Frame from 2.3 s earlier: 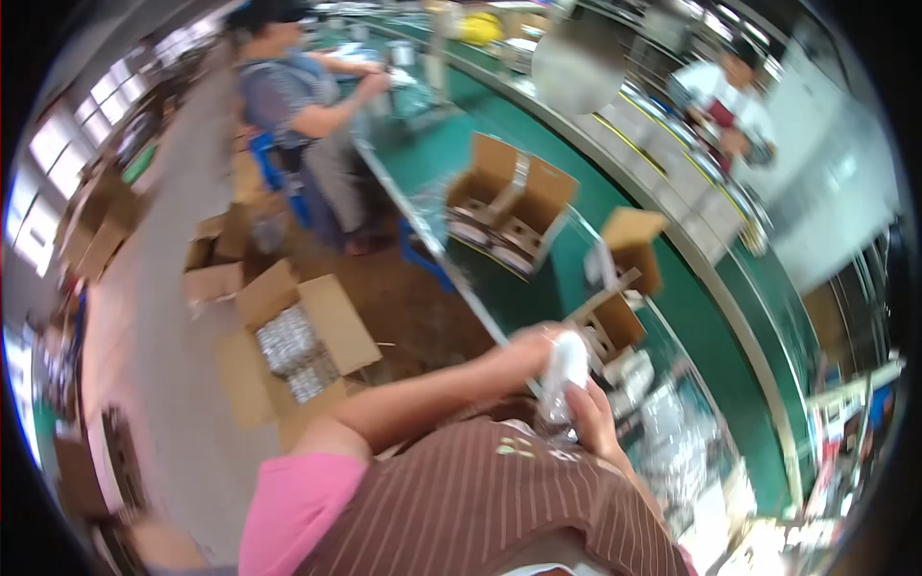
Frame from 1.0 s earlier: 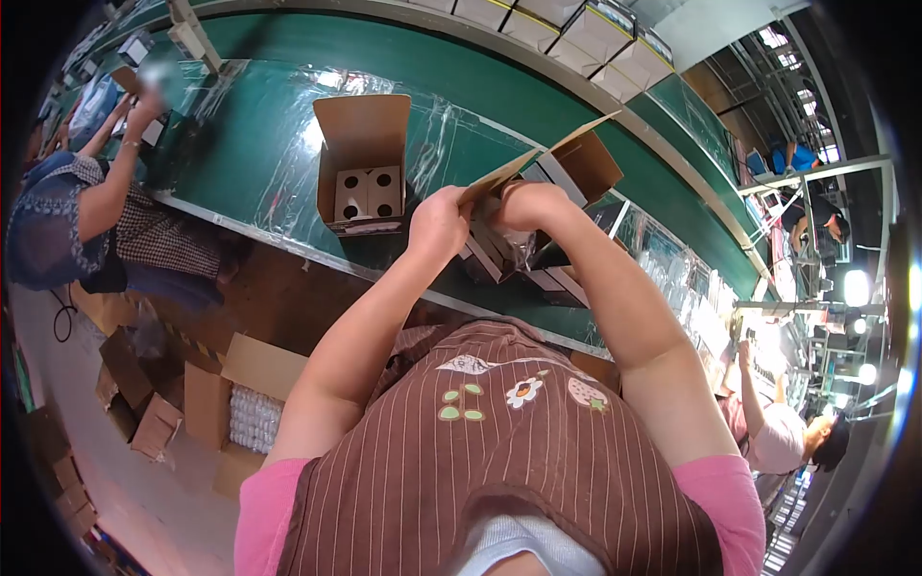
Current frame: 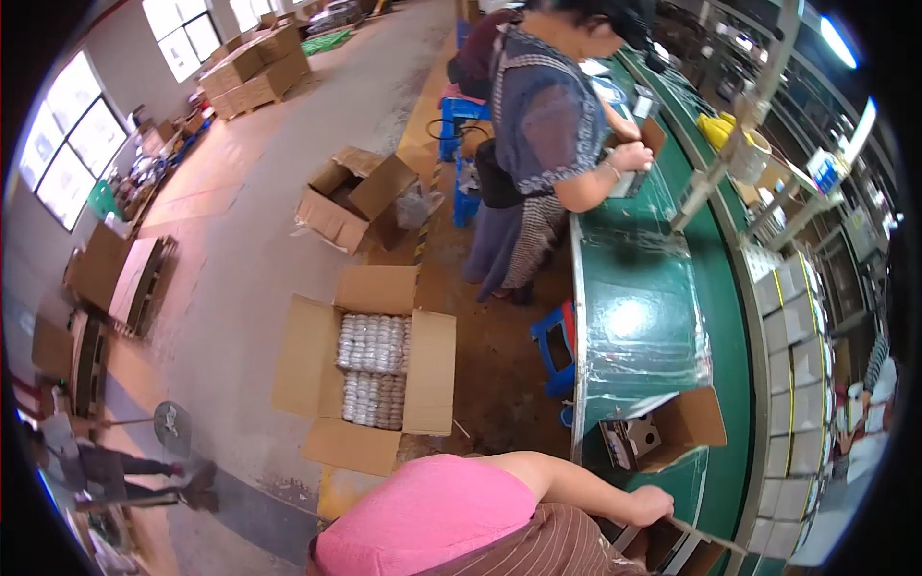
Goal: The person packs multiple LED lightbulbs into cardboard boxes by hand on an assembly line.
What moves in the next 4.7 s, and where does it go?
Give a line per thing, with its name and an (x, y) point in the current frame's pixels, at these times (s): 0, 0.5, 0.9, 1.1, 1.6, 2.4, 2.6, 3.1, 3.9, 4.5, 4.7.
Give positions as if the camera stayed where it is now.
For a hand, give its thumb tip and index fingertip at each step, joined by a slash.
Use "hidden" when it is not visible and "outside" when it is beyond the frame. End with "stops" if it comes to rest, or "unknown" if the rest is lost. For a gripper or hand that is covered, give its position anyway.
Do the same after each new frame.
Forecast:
open bulb box with cardboard insert: (660, 432) (660, 432) (660, 432) (660, 432) (651, 447) (643, 510) (642, 511) (645, 475) (652, 465) stops
left hand: (659, 518)/(660, 519) (670, 507)/(675, 500) (684, 526)/(697, 501) (709, 470)/(730, 439) (656, 421)/(670, 404) (643, 482)/(639, 478) (645, 484)/(640, 478) (658, 465)/(647, 456) unknown
right hand: (629, 511)/(637, 502) outside outside outside outside (629, 500)/(629, 500) (610, 504)/(617, 498) (630, 530)/(637, 523) outside outside outside

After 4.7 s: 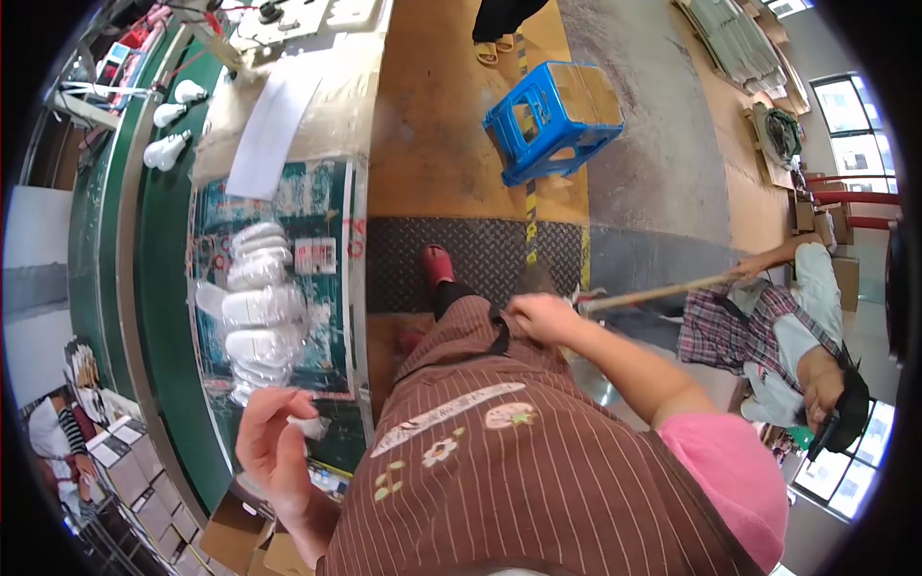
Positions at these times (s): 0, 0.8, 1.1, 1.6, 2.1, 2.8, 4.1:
left hand: (298, 426)/(287, 388) (428, 269)/(419, 277) (406, 171)/(396, 177) (468, 83)/(458, 90) (564, 58)/(551, 65) (621, 145)/(611, 147) (634, 152)/(628, 159)

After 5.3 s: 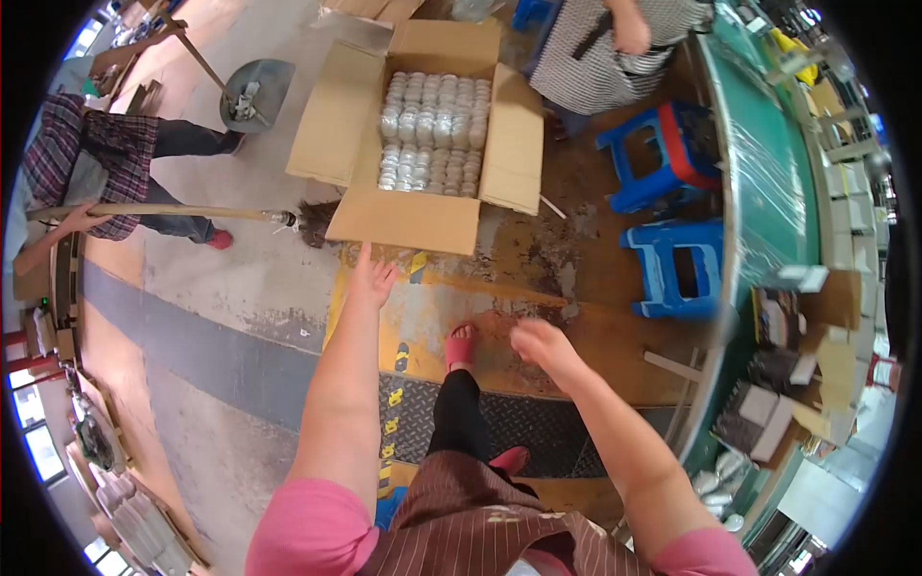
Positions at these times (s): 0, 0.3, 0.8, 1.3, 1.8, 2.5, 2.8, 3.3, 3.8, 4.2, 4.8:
open bulb box with cardboard insert: (811, 422) (811, 422) (811, 422) (811, 422) (811, 422) (811, 422) (811, 422) (811, 422) (817, 414) (801, 439) (804, 452)
large carton of wrapped white items: (432, 137) (431, 138) (445, 182) (490, 324) (681, 389) stops
white LED bulb: outside outside outside outside outside outside outside outside (705, 539) (729, 492) (763, 415)
left hand: (366, 240)/(376, 260) (376, 223)/(380, 228) (417, 299)/(418, 296) (456, 439)/(457, 436) (518, 360)/(496, 305) (739, 413)/(745, 364) (734, 489)/(742, 471) (852, 457)/(860, 444) (834, 392)/(832, 390) (821, 419)/(820, 408) (823, 435)/(824, 424)
right hand: (516, 333)/(515, 331) (457, 231)/(459, 236) (501, 294)/(502, 294) (532, 434)/(530, 437) (581, 545)/(576, 540) outside outside (752, 551)/(759, 542) (758, 466)/(764, 453) (766, 511)/(766, 506) (780, 442)/(784, 431)

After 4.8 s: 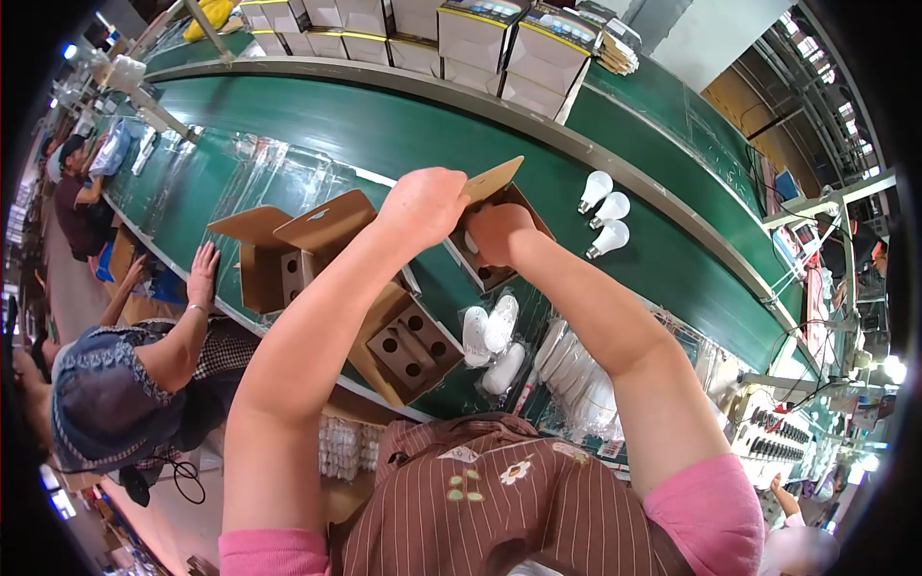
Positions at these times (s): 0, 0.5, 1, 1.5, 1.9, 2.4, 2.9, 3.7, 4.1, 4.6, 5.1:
open bulb box with cardboard insert: (497, 230) (504, 216) (503, 223) (486, 233) (475, 218) (433, 216) (451, 232) (474, 222) (482, 248) (439, 243) (410, 262)
white LED bulb: (474, 240) (456, 247) (436, 255) stops
white LED bulb: (609, 238) (609, 238) (578, 235) (501, 203) (482, 215) (461, 230) stops
white LED bulb: (595, 189) (595, 189) (595, 189) (595, 189) (527, 187) (448, 189) (480, 264) (467, 274) stops
white LED bulb: (612, 209) (612, 209) (612, 209) (612, 209) (612, 209) (612, 209) (612, 209) (503, 159) (572, 235) (475, 240) hidden
left hand: (465, 200)/(448, 195) (465, 194)/(450, 190) (466, 191)/(451, 189) (465, 194)/(453, 193) (455, 192)/(443, 191) (400, 209)/(389, 208) (419, 211)/(406, 210) (414, 211)/(410, 204) (420, 212)/(421, 202) (421, 216)/(419, 215) (406, 220)/(402, 199)
right hand: (488, 253)/(482, 233) (467, 260)/(474, 245) (590, 248)/(588, 226) (505, 226)/(498, 206) (503, 231)/(499, 219) (451, 197)/(450, 179) (480, 283)/(485, 249) (517, 169)/(511, 154) (585, 264)/(600, 222) (485, 250)/(483, 243) (491, 291)/(478, 265)

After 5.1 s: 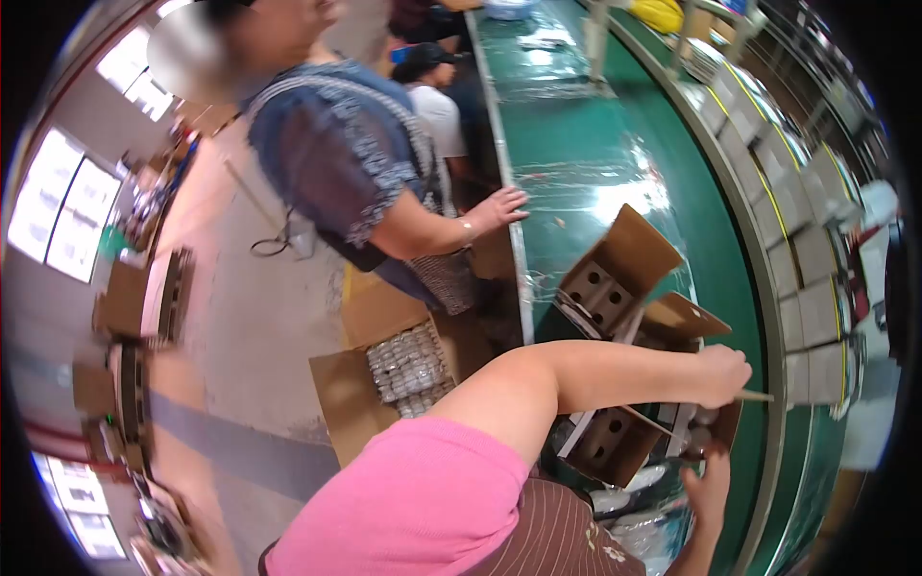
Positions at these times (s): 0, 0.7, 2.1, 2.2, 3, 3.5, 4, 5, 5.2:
open bulb box with cardboard insert: (706, 422) (764, 437) (806, 321) stops
open bulb box with cardboard insert: hidden hidden hidden hidden (875, 264) (875, 264) (825, 180) (842, 197) (831, 192)
left hand: (722, 394)/(730, 379) (274, 307)/(257, 296) outside outside outside (865, 375)/(875, 338) (824, 135)/(795, 106) (807, 175)/(787, 155) (805, 188)/(774, 164)
right hand: (686, 470)/(700, 451) (746, 441)/(752, 426) outside outside outside outside (873, 291)/(863, 304) (865, 418)/(859, 413) (851, 440)/(846, 434)

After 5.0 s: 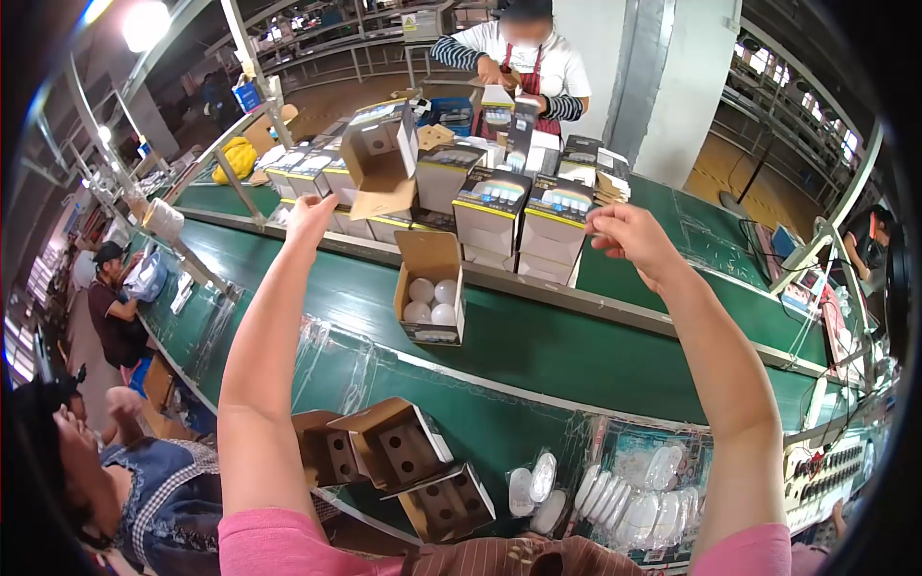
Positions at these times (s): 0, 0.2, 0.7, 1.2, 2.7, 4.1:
open bulb box with cardboard insert: (380, 151) (376, 158) (356, 127) (598, 404) (590, 438) (596, 434)
white remote in plastic wrap: (664, 467) (664, 467) (664, 467) (667, 465) (639, 437) hidden
left hand: (335, 195)/(319, 199) (351, 197)/(327, 213) (330, 172)/(333, 172) (564, 361)/(538, 351) (578, 416)/(556, 400) (563, 428)/(559, 419)
right hand: (595, 219)/(589, 223) (616, 243)/(606, 245) (692, 362)/(685, 355) (659, 467)/(685, 437) (645, 449)/(654, 437) (585, 454)/(586, 428)

